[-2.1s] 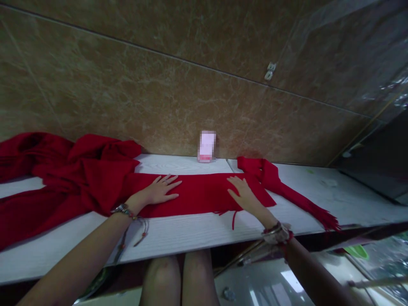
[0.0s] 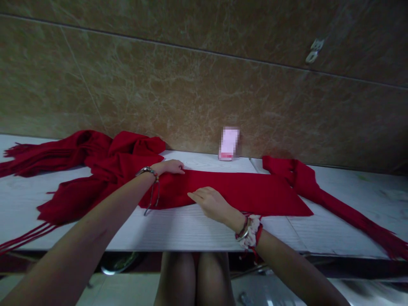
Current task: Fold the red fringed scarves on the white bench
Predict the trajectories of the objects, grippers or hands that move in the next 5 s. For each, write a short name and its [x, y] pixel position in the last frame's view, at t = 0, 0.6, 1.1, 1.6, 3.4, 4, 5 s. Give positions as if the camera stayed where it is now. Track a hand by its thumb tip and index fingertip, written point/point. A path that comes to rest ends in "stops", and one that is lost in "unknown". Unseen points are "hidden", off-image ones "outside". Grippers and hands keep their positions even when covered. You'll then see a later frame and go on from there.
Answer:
long red fringed scarf: [171, 189] [172, 190] [169, 190] [177, 183] [174, 188] [179, 186] [182, 181]
left hand: [183, 174]/[183, 173] [187, 171]/[185, 173] [160, 166]/[164, 162] [94, 134]/[99, 132] [38, 128]/[10, 110] [127, 174]/[128, 172] [150, 182]/[160, 177]
right hand: [198, 202]/[187, 196] [190, 201]/[187, 201] [188, 208]/[182, 199] [189, 206]/[182, 195] [191, 207]/[180, 202] [193, 203]/[182, 198] [193, 190]/[192, 193]

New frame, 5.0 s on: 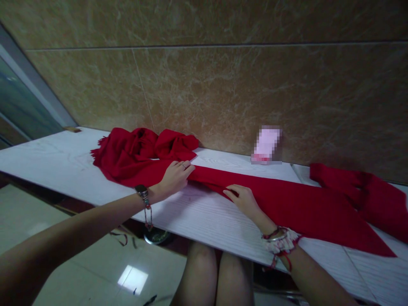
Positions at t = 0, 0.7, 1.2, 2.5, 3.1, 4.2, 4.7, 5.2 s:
left hand: [185, 176]/[193, 172] [169, 169]/[176, 169] [172, 170]/[172, 172] [169, 179]/[171, 180] [163, 172]/[165, 172] [129, 171]/[133, 169] [127, 140]/[127, 132] [109, 182]/[110, 177]

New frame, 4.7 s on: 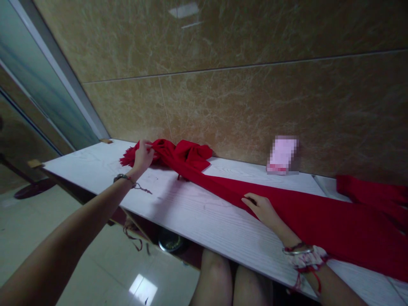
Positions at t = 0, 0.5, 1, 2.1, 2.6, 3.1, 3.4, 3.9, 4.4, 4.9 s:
long red fringed scarf: [229, 190] [227, 190] [227, 190] [224, 195] [222, 196] stops
left hand: [152, 149]/[152, 143] [135, 186]/[136, 182] [127, 161]/[128, 160] [174, 192]/[178, 194] [175, 198]/[181, 200] unknown
right hand: [242, 199]/[241, 202] [241, 199]/[240, 202] [241, 201]/[240, 203] [237, 213]/[224, 211] [234, 219]/[222, 213] [234, 220]/[225, 219] [236, 220]/[225, 221] [233, 226]/[224, 226] [229, 218]/[225, 202] [227, 196]/[231, 183]

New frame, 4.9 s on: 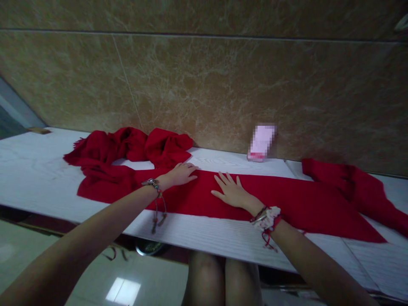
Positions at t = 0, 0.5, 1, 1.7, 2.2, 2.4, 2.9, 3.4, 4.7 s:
left hand: [195, 177]/[198, 169] [179, 175]/[178, 171] [165, 173]/[167, 168] [186, 188]/[191, 175] [190, 193]/[194, 179] [193, 192]/[194, 177] [200, 188]/[205, 178] [201, 185]/[205, 174] [215, 191]/[221, 182]

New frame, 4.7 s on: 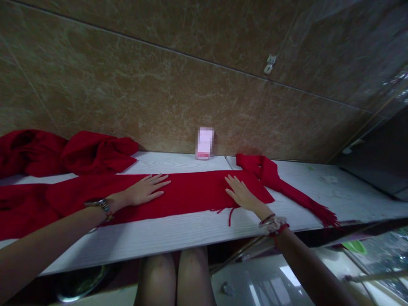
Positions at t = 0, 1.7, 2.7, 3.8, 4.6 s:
long red fringed scarf: [153, 197] [155, 186] [166, 192] [165, 194] [158, 196]
left hand: [163, 193]/[170, 183] [171, 158]/[168, 162] [246, 166]/[250, 169] [252, 183]/[254, 176] [249, 183]/[252, 178]
right hand: [231, 189]/[227, 178] [174, 198]/[171, 200] [272, 193]/[267, 195] [273, 201]/[263, 192] [261, 187]/[254, 181]

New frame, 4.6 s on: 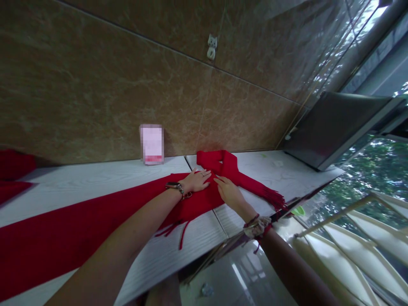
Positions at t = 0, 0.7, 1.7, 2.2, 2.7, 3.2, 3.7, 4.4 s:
long red fringed scarf: [86, 228] [86, 228] [81, 235] [72, 239] [70, 240] [68, 238] [51, 239] [41, 240]
left hand: [209, 184]/[212, 176] [180, 189]/[182, 180] [151, 190]/[157, 182] [153, 185]/[155, 181] [151, 180]/[154, 180] [150, 183]/[157, 178] [131, 224]/[153, 209] [125, 209]/[140, 198]
right hand: [220, 186]/[213, 180] [197, 181]/[195, 172] [173, 176]/[170, 178] [175, 176]/[170, 176] [181, 176]/[174, 174] [179, 175]/[173, 172] [168, 225]/[157, 213] [177, 203]/[168, 197]

